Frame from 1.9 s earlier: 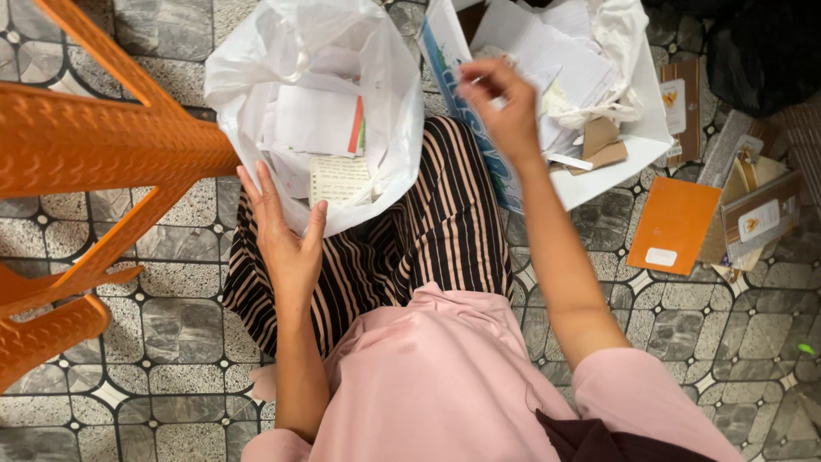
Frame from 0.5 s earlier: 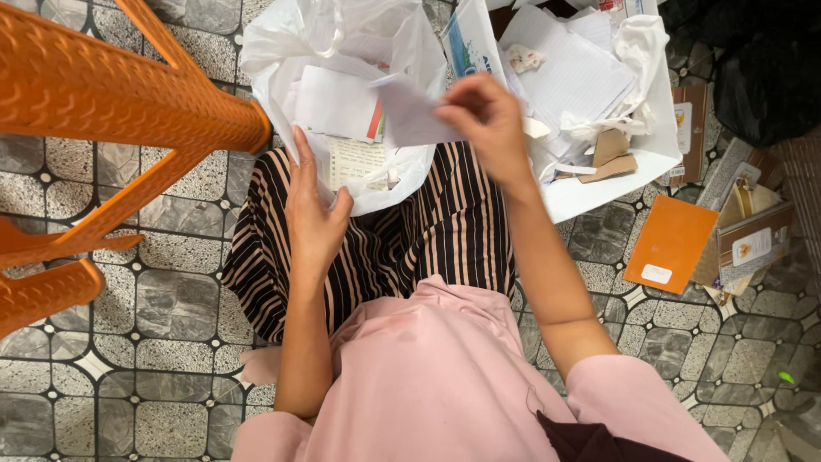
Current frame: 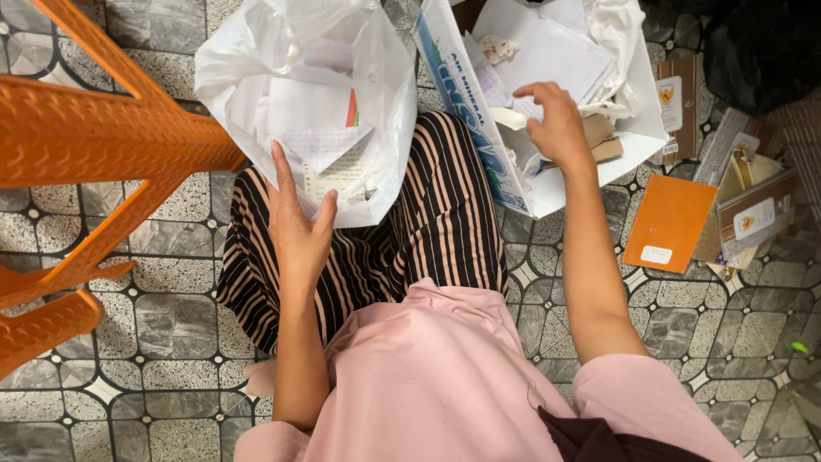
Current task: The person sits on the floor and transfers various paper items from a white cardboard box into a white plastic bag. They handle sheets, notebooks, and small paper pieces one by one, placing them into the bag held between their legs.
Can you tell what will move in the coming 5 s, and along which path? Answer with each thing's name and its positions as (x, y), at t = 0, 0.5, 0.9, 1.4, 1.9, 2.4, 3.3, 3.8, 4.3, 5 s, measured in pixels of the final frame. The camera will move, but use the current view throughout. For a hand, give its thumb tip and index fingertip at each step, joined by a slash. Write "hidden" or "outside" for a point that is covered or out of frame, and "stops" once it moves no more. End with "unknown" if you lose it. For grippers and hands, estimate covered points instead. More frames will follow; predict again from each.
cream paper slip: (509, 118) (528, 41) (311, 140) (304, 129) (304, 129) (304, 129) hidden hidden hidden hidden
purple printed paper with crumpled scrap: (490, 67) (490, 67) (490, 67) (490, 67) (490, 76) (394, 114) (300, 120) (300, 120) hidden hidden
flat lined paper sheet: (546, 51) (546, 51) (546, 51) (546, 51) (546, 51) (546, 51) (522, 66) (546, 48) (332, 116) (338, 126)
left hand: (333, 196)/(268, 142) (336, 207)/(290, 147) (323, 207)/(264, 153) (327, 192)/(268, 147) (316, 184)/(266, 139) (321, 197)/(268, 142) (329, 185)/(283, 138) (327, 192)/(276, 142) (314, 204)/(255, 152) (310, 198)/(274, 161)
right hand: (530, 122)/(519, 94) (546, 82)/(550, 79) (352, 188)/(326, 157) (501, 52)/(509, 26) (479, 86)/(486, 74) (406, 126)/(408, 75) (548, 59)/(562, 28) (574, 62)/(586, 64) (300, 174)/(308, 163) (463, 105)/(459, 92)

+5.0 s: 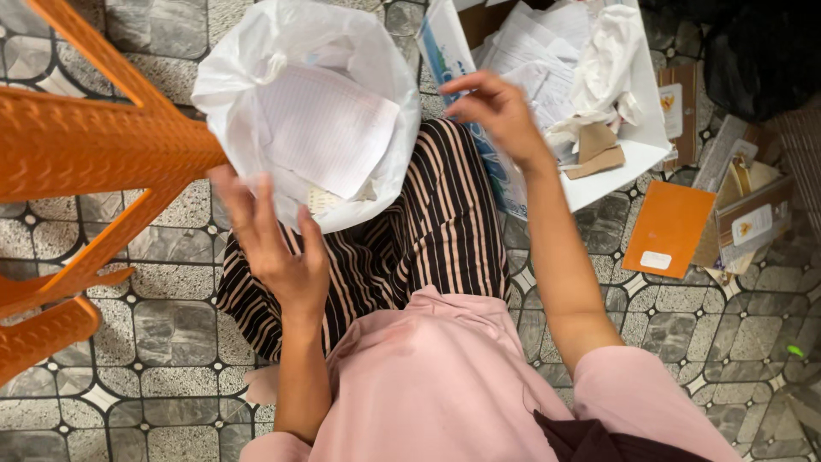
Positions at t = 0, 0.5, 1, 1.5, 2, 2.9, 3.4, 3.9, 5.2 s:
white plastic bag: (308, 113) (331, 111) (337, 122) (326, 117) (330, 111) (330, 123) (311, 135) (314, 117) (338, 114)
creased handwritten paper: (545, 92) (523, 90) (557, 41) (312, 133) (323, 126) (323, 126) hidden hidden hidden
large white notebook sheet: (526, 45) (526, 45) (526, 45) (526, 45) (526, 45) (458, 74) (332, 122) (328, 140) (328, 140)
brown cardboard scrap: (595, 140) (595, 140) (595, 140) (595, 140) (595, 140) (595, 140) (595, 140) (595, 140) (545, 120)
left hand: (305, 205)/(268, 168) (416, 226)/(398, 210) (327, 189)/(302, 161) (288, 185)/(232, 128) (326, 194)/(249, 160) (316, 191)/(270, 146) (265, 217)/(216, 182) (280, 192)/(259, 153) (370, 210)/(352, 178)
right hand: (459, 108)/(455, 95) (524, 91)/(553, 56) (550, 64)/(571, 64) (344, 166)/(324, 150) (517, 63)/(525, 34) (485, 127)/(500, 130) (344, 190)/(328, 186) (326, 123)/(319, 94) (545, 125)/(549, 112)

